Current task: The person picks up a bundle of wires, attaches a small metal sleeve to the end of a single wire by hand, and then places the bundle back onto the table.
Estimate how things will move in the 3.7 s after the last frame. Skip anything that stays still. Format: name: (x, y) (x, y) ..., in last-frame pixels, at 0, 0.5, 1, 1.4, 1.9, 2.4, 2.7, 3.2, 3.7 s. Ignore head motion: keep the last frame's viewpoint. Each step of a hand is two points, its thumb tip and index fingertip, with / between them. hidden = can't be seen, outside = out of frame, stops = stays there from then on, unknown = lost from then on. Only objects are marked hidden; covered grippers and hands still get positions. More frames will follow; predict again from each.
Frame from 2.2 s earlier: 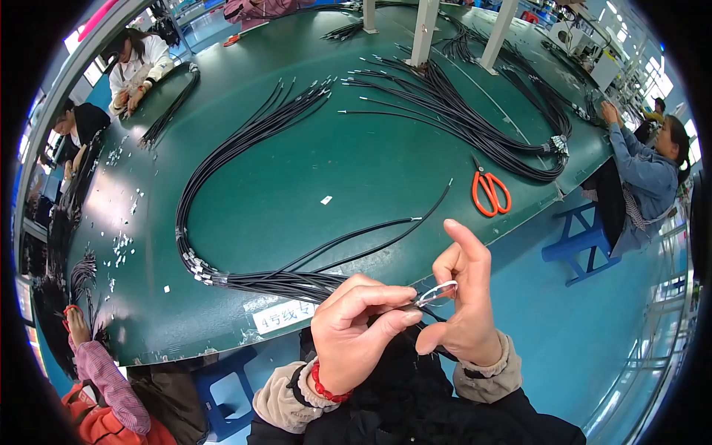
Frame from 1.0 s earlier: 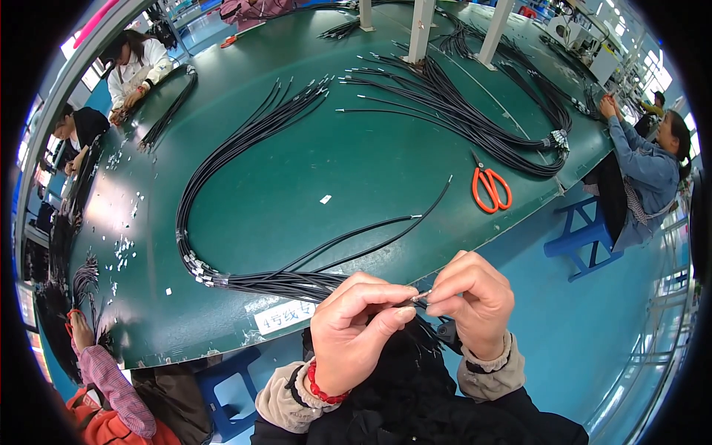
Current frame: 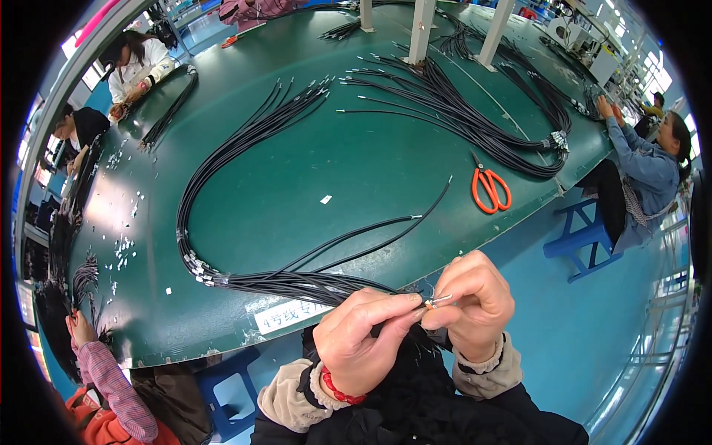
black cable with stripped end: (424, 306) (423, 306) (425, 311) (445, 308) (446, 304) (445, 306) (449, 305) stops
left hand: (418, 308)/(408, 296) (418, 315)/(407, 306) (415, 313)/(411, 318) (429, 311)/(433, 311) (434, 303)/(435, 295) (433, 306)/(432, 298) (437, 307)/(437, 299) (437, 313)/(438, 306) (439, 308)/(440, 301)
right hand: (408, 322)/(439, 298) (410, 310)/(431, 290) (427, 315)/(435, 298) (435, 314)/(447, 296) (431, 314)/(455, 302) (431, 327)/(454, 309) (440, 325)/(463, 307) (463, 312)/(466, 298) (463, 304)/(466, 293)

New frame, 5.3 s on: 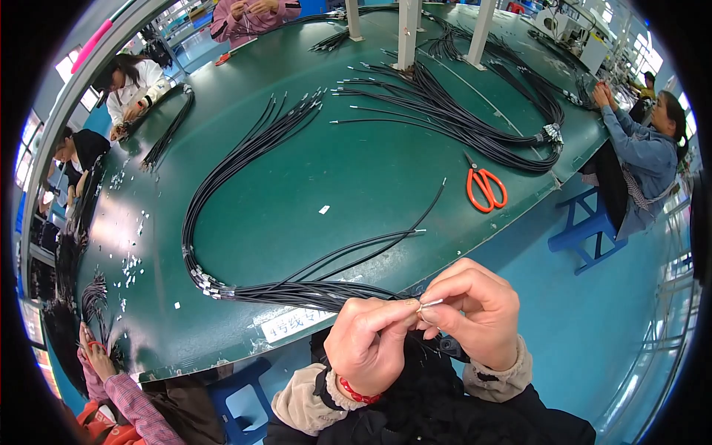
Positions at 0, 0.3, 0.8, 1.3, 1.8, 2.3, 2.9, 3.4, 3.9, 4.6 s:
black cable with stripped end: (421, 307) (423, 309) (420, 310) (426, 309) (424, 310) (408, 312) (405, 321) (406, 314) (409, 318) (401, 312)
left hand: (413, 309)/(406, 301) (414, 311)/(408, 304) (412, 310)/(405, 303) (419, 309)/(413, 301) (415, 309)/(410, 301) (404, 317)/(398, 308) (406, 322)/(396, 311) (402, 311)/(398, 304) (401, 317)/(400, 310) (404, 313)/(397, 299)
right hand: (425, 309)/(427, 296) (427, 312)/(430, 302) (425, 316)/(427, 304) (423, 322)/(439, 309) (429, 312)/(442, 301) (409, 313)/(413, 300) (407, 323)/(414, 311) (407, 316)/(429, 304) (410, 323)/(429, 305) (401, 320)/(407, 300)

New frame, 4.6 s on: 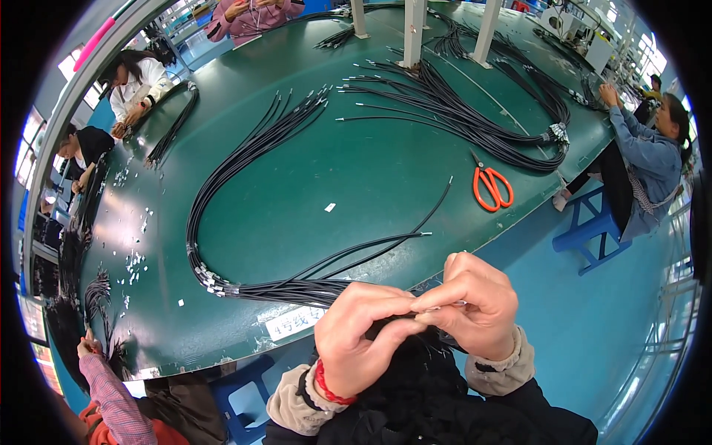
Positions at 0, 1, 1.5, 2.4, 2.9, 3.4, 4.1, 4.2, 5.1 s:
black cable with stripped end: (413, 314) (401, 308) (397, 310) (401, 303) (405, 306) (407, 313) (446, 300) (469, 297) hidden
black cable with stripped end: (403, 236) (403, 236) (403, 236) (403, 236) (403, 236) (403, 236) (403, 236) (403, 236) (418, 287)
thin white wrapping strip: hidden hidden hidden hidden hidden hidden (487, 307) (505, 302) (514, 262)
left hand: (415, 315)/(409, 301) (399, 307)/(393, 298) (398, 311)/(387, 301) (402, 302)/(391, 294) (405, 307)/(395, 298) (405, 314)/(401, 307) (430, 303)/(432, 288) (446, 282)/(450, 262) (450, 270)/(450, 264)
right hand: (413, 322)/(420, 302) (399, 315)/(415, 298) (395, 322)/(412, 307) (399, 312)/(411, 294) (406, 314)/(418, 299) (405, 318)/(412, 306) (449, 321)/(455, 299) (470, 314)/(477, 293) (472, 272)/(470, 250)

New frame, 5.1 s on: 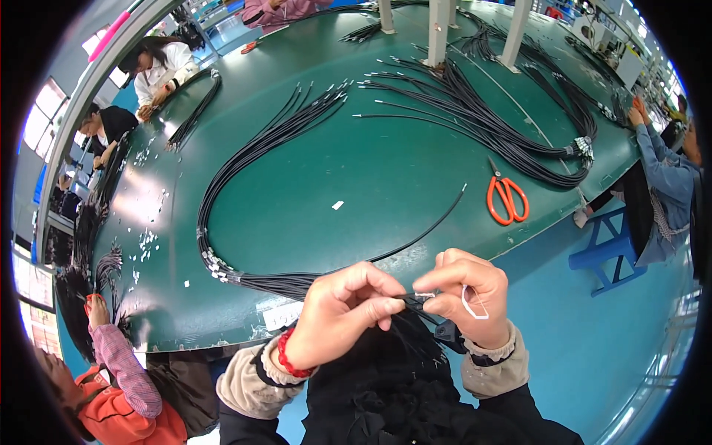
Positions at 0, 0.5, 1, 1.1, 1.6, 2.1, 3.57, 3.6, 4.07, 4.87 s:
black cable with stripped end: (408, 297) (395, 321) (394, 322) (403, 322) (392, 310) (380, 305) (386, 307) (386, 306) (390, 312) (401, 319)
thin white wrapping strip: (471, 307) (342, 320) (319, 327) (323, 330) (306, 314) (311, 308) (299, 331) (302, 327) (312, 334) hidden
left hand: (396, 302)/(397, 296) (308, 315)/(309, 309) (298, 307)/(285, 299) (302, 309)/(287, 301) (299, 312)/(294, 304) (283, 305)/(289, 298) (286, 325)/(289, 319) (286, 326)/(289, 320) (289, 329)/(290, 322) (298, 330)/(287, 322)
right hand: (415, 310)/(421, 285) (303, 314)/(307, 300) (291, 312)/(295, 297) (294, 316)/(298, 302) (287, 328)/(310, 276) (284, 311)/(296, 278) (292, 342)/(294, 297) (294, 340)/(296, 298) (304, 338)/(309, 325) (287, 345)/(303, 335)

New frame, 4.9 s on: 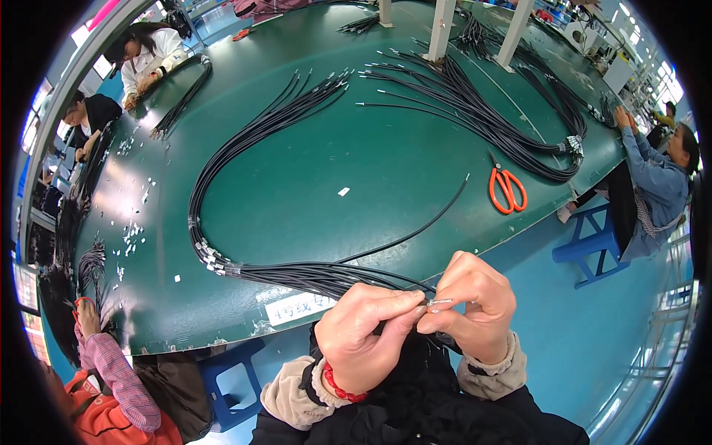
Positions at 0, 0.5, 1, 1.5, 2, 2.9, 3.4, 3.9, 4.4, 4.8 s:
black cable with stripped end: (426, 304) (429, 304) (420, 304) (432, 300) (434, 303) (423, 309) (413, 299) (418, 302) (400, 299) (400, 296)
left hand: (415, 305)/(414, 295) (419, 307)/(418, 297) (419, 310)/(405, 302) (421, 307)/(418, 298) (423, 307)/(423, 295) (416, 311)/(408, 301) (415, 300)/(408, 292) (414, 303)/(405, 292) (405, 306)/(399, 290) (402, 299)/(393, 285)
right hand: (411, 325)/(436, 306) (412, 315)/(437, 296) (411, 318)/(432, 295) (424, 304)/(434, 289) (428, 303)/(441, 289) (414, 318)/(439, 305) (412, 302)/(423, 288) (416, 302)/(431, 293) (399, 301)/(407, 287) (398, 302)/(406, 284)

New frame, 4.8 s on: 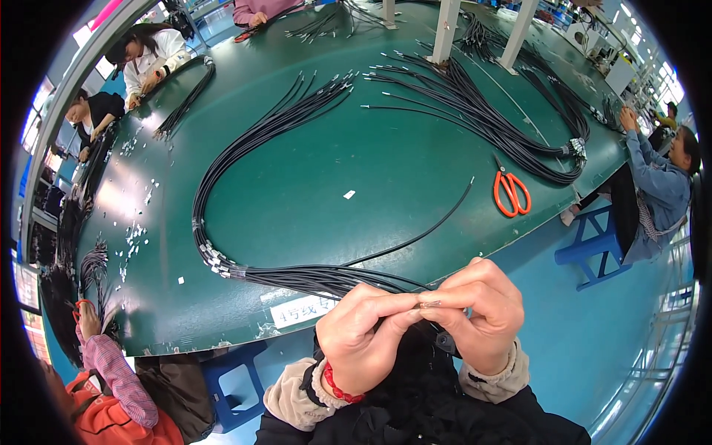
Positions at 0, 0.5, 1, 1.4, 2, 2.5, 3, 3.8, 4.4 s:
black cable with stripped end: (418, 306) (418, 310) (433, 319) (450, 312) (551, 269) hidden hidden hidden hidden
black cable with stripped end: (464, 195) (464, 195) (464, 195) (464, 195) (464, 195) (488, 206) (492, 294) (463, 310) (459, 310)
thin white wrapping strip: hidden hidden hidden (491, 312) (575, 282) (631, 236) (632, 269) (588, 319) (578, 309)
left hand: (419, 309)/(412, 296) (416, 311)/(410, 299) (427, 323)/(425, 314) (442, 317)/(443, 306) (545, 202)/(542, 185) (580, 191)/(576, 192) (599, 271)/(599, 265) (550, 305)/(556, 298) (527, 308)/(532, 301)
right hand: (416, 312)/(426, 295) (417, 316)/(434, 302) (431, 321)/(439, 308) (444, 338)/(447, 302) (553, 285)/(559, 266) (618, 221)/(610, 204) (615, 256)/(607, 250) (554, 309)/(559, 291) (547, 302)/(538, 291)

